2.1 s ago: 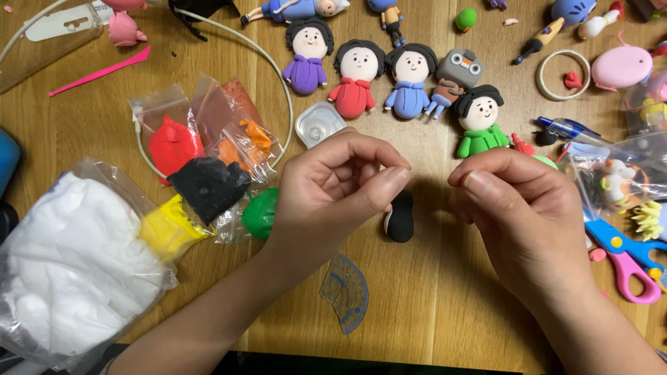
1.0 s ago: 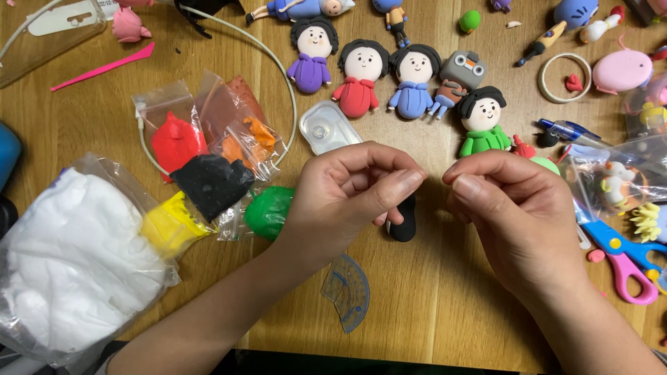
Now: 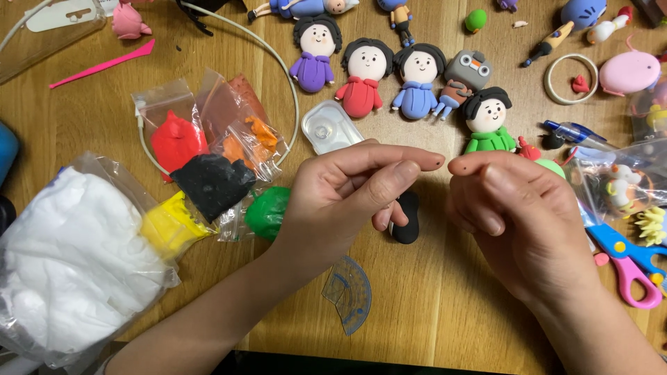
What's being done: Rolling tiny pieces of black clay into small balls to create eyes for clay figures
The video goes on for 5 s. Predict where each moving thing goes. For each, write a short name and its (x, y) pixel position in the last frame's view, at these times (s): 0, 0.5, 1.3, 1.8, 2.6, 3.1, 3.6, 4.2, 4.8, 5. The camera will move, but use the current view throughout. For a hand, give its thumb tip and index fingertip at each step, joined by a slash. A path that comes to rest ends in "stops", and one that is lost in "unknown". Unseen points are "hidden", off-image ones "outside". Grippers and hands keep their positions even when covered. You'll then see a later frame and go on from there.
small zip bag of black clay: (214, 184) (214, 184) (214, 184) (214, 184) (214, 184) (246, 213) (386, 200) (389, 211) (386, 202) (384, 201)
tiny dark clay ball: (438, 162) (436, 177) hidden hidden hidden hidden hidden hidden hidden hidden
left hand: (410, 168)/(433, 166) (427, 191)/(433, 182) (421, 181)/(423, 171) (420, 186)/(431, 179) (257, 209)/(206, 143) (282, 228)/(233, 152) (377, 226)/(405, 152) (419, 238)/(414, 148) (417, 223)/(404, 146) (414, 221)/(402, 142)
right hand: (489, 174)/(451, 165) (463, 192)/(460, 175) (462, 182)/(437, 176) (448, 192)/(435, 180) (459, 185)/(458, 174) (428, 188)/(422, 175) (453, 180)/(458, 179) (435, 171)/(447, 162) (444, 169)/(461, 161) (448, 167)/(463, 163)

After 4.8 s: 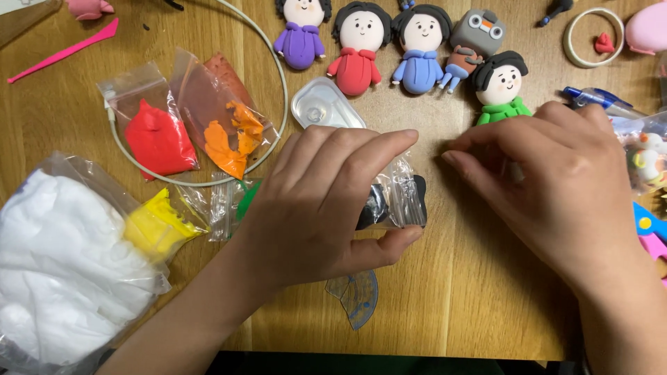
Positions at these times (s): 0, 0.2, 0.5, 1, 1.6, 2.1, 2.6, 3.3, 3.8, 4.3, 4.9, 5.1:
small zip bag of black clay: (386, 200) (383, 198) (374, 195) (377, 199) (433, 215) (459, 222) (447, 193) (428, 208) (439, 216) (427, 204) (440, 211) (430, 202)
left hand: (421, 220)/(404, 135) (418, 218)/(401, 130) (410, 219)/(393, 123) (416, 227)/(393, 133) (468, 264)/(455, 166) (480, 244)/(460, 252) (450, 225)/(425, 227) (417, 226)/(442, 192) (417, 233)/(458, 191) (413, 221)/(437, 183) (410, 227)/(451, 186) (412, 218)/(430, 182)
right hand: (448, 154)/(467, 145) (453, 152)/(469, 147) (490, 134)/(481, 138) (534, 119)/(476, 138) (485, 217)/(496, 154) (502, 243)/(551, 191) (519, 199)/(588, 166) (464, 219)/(461, 187) (456, 211)/(462, 202) (474, 194)/(460, 181) (457, 200)/(453, 189) (469, 188)/(462, 179)

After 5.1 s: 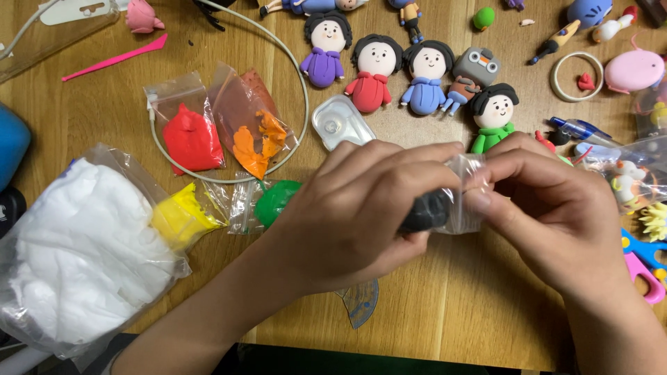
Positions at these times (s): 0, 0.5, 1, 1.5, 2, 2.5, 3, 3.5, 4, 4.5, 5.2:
small zip bag of black clay: (438, 205) (395, 187) (390, 187) (216, 193) (158, 176) (185, 170) stops
tiny dark clay ball: hidden (503, 163) (557, 176) hidden hidden hidden hidden hidden hidden hidden hidden
left hand: (422, 216)/(443, 179) (414, 208)/(410, 149) (410, 207)/(405, 152) (267, 211)/(213, 140) (187, 196)/(124, 146) (472, 201)/(488, 157) (475, 165)/(472, 164) (464, 168)/(458, 169) (457, 172)/(447, 172) (459, 166)/(456, 175) (472, 172)/(464, 180)
right hand: (473, 194)/(466, 187) (535, 166)/(498, 166) (555, 176)/(542, 181) (553, 173)/(540, 173) (542, 151)/(520, 151) (520, 175)/(514, 170) (489, 175)/(479, 178) (493, 174)/(471, 183) (479, 190)/(457, 184) (463, 194)/(460, 186) (474, 192)/(470, 191)

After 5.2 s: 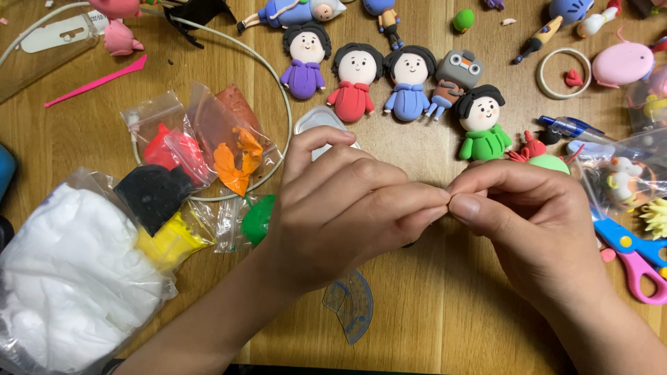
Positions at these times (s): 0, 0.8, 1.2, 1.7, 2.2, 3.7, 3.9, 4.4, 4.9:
left hand: (444, 185)/(434, 195) (441, 202)/(433, 199) (439, 204)/(437, 197) (436, 210)/(432, 203) (432, 205)/(431, 199) (423, 194)/(430, 180) (420, 192)/(434, 179) (418, 189)/(423, 177) (405, 175)/(419, 174)
right hand: (455, 202)/(451, 201) (457, 206)/(450, 210) (454, 207)/(446, 209) (449, 211)/(445, 213) (451, 207)/(446, 208) (469, 202)/(457, 195) (480, 193)/(466, 202) (472, 191)/(465, 198) (474, 173)/(454, 174)

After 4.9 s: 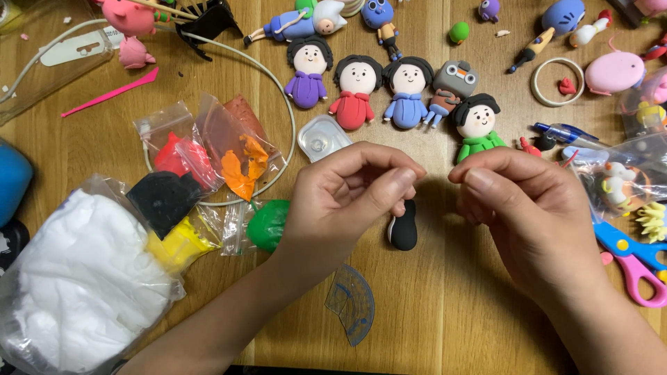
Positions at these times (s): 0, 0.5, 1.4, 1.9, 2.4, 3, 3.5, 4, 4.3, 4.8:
left hand: (405, 178)/(419, 176) (403, 173)/(419, 181) (414, 179)/(433, 182) (415, 183)/(430, 175) (416, 191)/(424, 182) (422, 197)/(428, 191) (414, 190)/(441, 174) stops
right hand: (472, 176)/(453, 177) (476, 175)/(467, 197) (484, 173)/(466, 194) (464, 189)/(452, 186) (465, 197)/(458, 194) (461, 195)/(457, 194) (481, 190)/(462, 179) (479, 189)/(458, 175) (486, 188)/(464, 175) (481, 184)/(464, 188)

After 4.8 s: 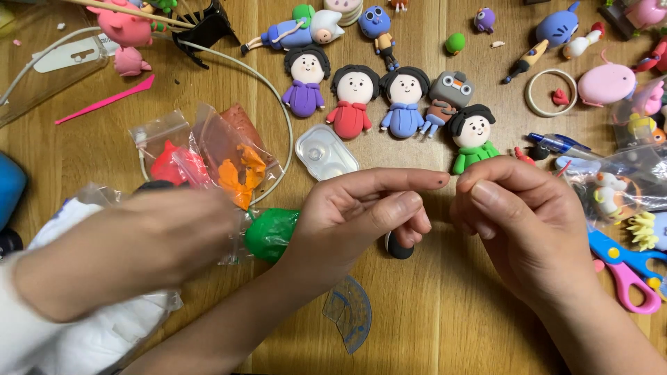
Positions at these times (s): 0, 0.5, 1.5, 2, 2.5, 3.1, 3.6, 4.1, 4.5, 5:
tiny dark clay ball: (441, 183) (435, 176) (424, 162) (431, 158) (435, 159) (400, 155) (414, 156) (445, 176) (446, 176) (443, 171)
tiny dark clay ball: hidden (479, 189) (476, 188) (471, 194) hidden hidden (452, 189) (453, 187) stops
left hand: (413, 200)/(441, 182) (410, 195)/(422, 187) (406, 190)/(426, 159) (407, 193)/(433, 157) (422, 209)/(433, 159) (419, 206)/(410, 158) (401, 187)/(420, 156) (415, 197)/(443, 176) (413, 198)/(444, 176) (413, 197)/(439, 169)
right hand: (477, 190)/(460, 192) (481, 192)/(451, 172) (481, 193)/(454, 164) (471, 194)/(463, 174) (466, 189)/(460, 171) (442, 214)/(434, 190) (456, 193)/(438, 179) (460, 193)/(446, 193) (466, 192)/(445, 187) (471, 183)/(443, 182)

